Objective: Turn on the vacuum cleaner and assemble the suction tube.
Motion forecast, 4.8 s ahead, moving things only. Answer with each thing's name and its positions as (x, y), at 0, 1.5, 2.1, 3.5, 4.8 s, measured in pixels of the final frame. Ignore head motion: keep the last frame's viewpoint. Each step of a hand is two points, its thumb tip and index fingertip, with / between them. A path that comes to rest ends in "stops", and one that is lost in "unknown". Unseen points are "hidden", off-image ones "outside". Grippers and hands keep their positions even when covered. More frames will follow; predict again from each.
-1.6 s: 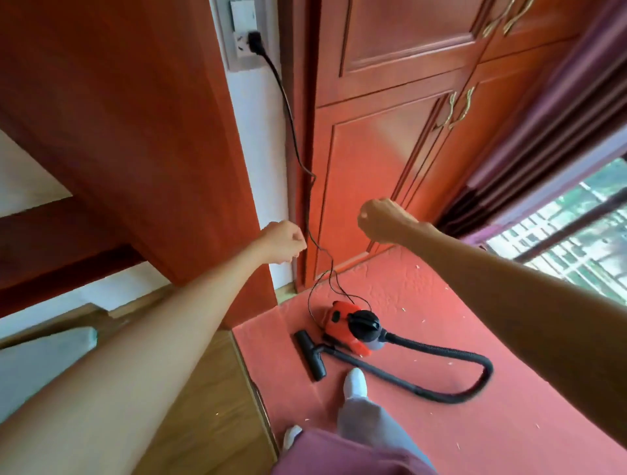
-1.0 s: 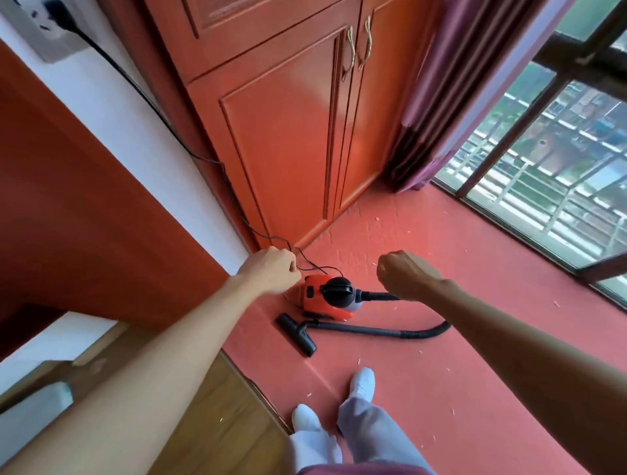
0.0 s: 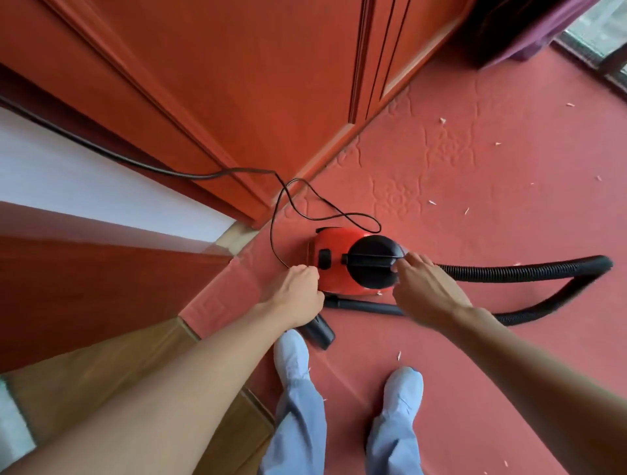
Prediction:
black vacuum hose with suction tube and nozzle: (505, 318) (505, 318) (505, 318) (596, 442) outside
left hand: (314, 290)/(313, 283) (332, 284)/(337, 285) (350, 332)/(353, 339) (453, 397)/(455, 411) unknown
right hand: (405, 283)/(397, 268) (377, 282)/(374, 257) (409, 332)/(407, 319) (560, 441)/(538, 417) outside

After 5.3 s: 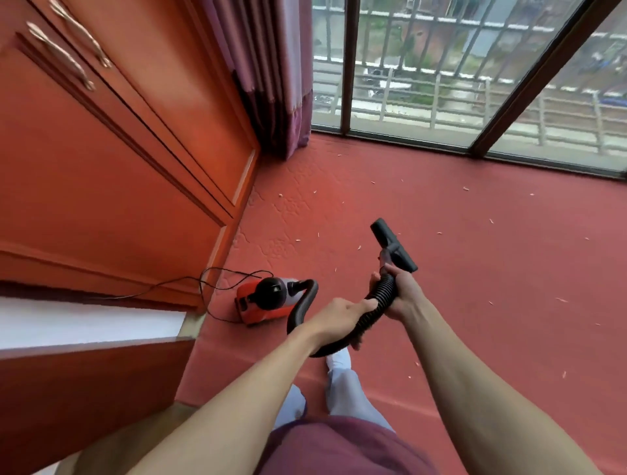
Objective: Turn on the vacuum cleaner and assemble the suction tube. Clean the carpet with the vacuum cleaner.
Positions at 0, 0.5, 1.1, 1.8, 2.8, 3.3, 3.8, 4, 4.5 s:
black vacuum hose with suction tube and nozzle: (382, 295) (369, 292) (403, 251) (445, 251) (429, 263) (419, 261) (449, 288) (445, 299) (423, 296)
left hand: (375, 300)/(370, 328) (378, 303)/(376, 308) (390, 240)/(396, 257) (464, 270)/(444, 266) (444, 269)/(432, 272) (437, 271)/(425, 274) (447, 299)/(452, 302) (442, 312)/(450, 315) (437, 303)/(432, 303)
right hand: (380, 269)/(383, 274) (359, 266)/(361, 271) (392, 239)/(383, 239) (421, 237)/(418, 239) (409, 260)/(408, 262) (400, 255)/(402, 257) (426, 282)/(429, 288) (421, 294)/(423, 296) (400, 287)/(399, 288)

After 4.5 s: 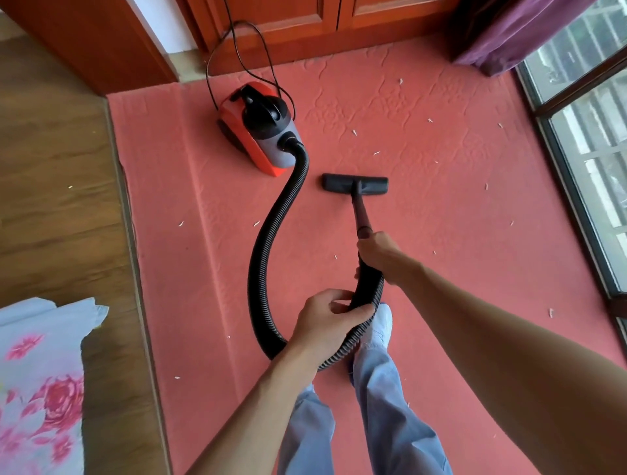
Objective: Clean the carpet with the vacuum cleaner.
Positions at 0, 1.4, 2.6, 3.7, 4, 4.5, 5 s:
black vacuum hose with suction tube and nozzle: (369, 284) (436, 165) (447, 110) (505, 30) (503, 11) (475, 22) (475, 24)
left hand: (370, 306)/(365, 299) (453, 152)/(439, 159) (444, 74)/(442, 88) outside/(527, 6) outside outside outside
right hand: (364, 249)/(361, 251) (416, 142)/(405, 153) (445, 113)/(439, 112) (488, 27)/(476, 39) (482, 18)/(469, 35) (469, 33)/(457, 45) (467, 33)/(454, 47)

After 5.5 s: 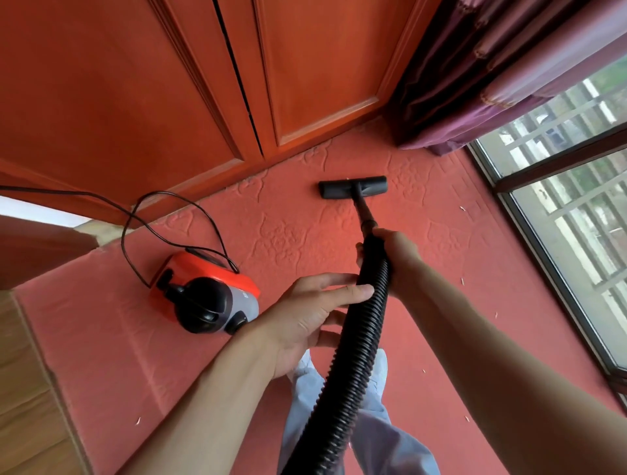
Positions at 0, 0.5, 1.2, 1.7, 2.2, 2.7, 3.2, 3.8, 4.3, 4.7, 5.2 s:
black vacuum hose with suction tube and nozzle: (373, 272) (412, 265) (473, 271) (502, 260) (579, 273) (564, 353) (538, 357) (575, 394) (591, 375) (569, 399) (454, 472)
left hand: (375, 294)/(376, 284) (406, 275)/(412, 281) (498, 277)/(483, 265) (547, 270)/(515, 258) (614, 280)/(601, 264) (601, 361)/(587, 345) (581, 377)/(561, 355) (613, 409)/(599, 393) outside/(611, 382) (600, 422)/(586, 415) outside
right hand: (367, 232)/(361, 239) (401, 226)/(389, 231) (470, 247)/(456, 245) (504, 243)/(492, 243) (574, 253)/(556, 242) (556, 332)/(531, 321) (540, 333)/(515, 327) (573, 378)/(551, 358) (600, 355)/(563, 343) (573, 371)/(551, 366) (465, 442)/(460, 435)

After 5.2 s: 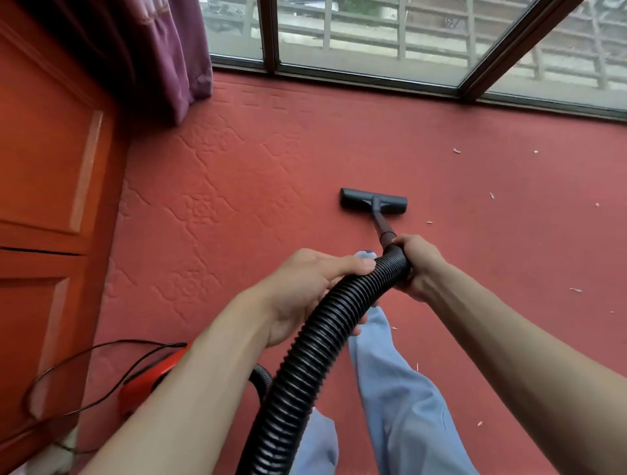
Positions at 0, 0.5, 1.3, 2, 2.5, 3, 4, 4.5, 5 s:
black vacuum hose with suction tube and nozzle: (384, 273) (390, 329) (523, 275) (544, 178) (498, 129) (567, 108) (585, 148) (605, 134) outside
left hand: (375, 270)/(374, 292) (379, 347)/(385, 346) (555, 290)/(537, 283) (572, 181)/(553, 178) (501, 117)/(498, 119) (558, 97)/(563, 83) (606, 124)/(597, 122) (611, 133)/(604, 125) outside
right hand: (388, 245)/(386, 246) (394, 294)/(390, 292) (516, 246)/(494, 252) (534, 158)/(516, 162) (498, 123)/(486, 128) (571, 112)/(560, 116) (586, 144)/(558, 151) (598, 124)/(587, 130) outside/(624, 120)

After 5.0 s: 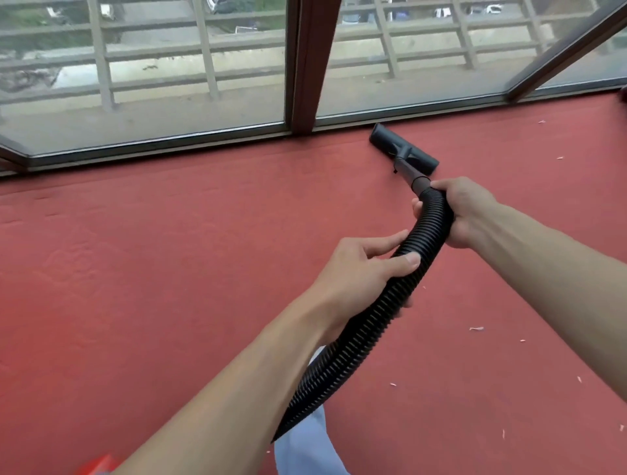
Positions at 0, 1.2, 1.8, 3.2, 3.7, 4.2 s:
black vacuum hose with suction tube and nozzle: (428, 230) outside outside outside outside outside
left hand: (416, 261)/(415, 236) outside outside outside outside outside
right hand: (425, 187)/(418, 195) outside (506, 461)/(485, 468) outside (567, 469)/(541, 464) outside/(624, 353)

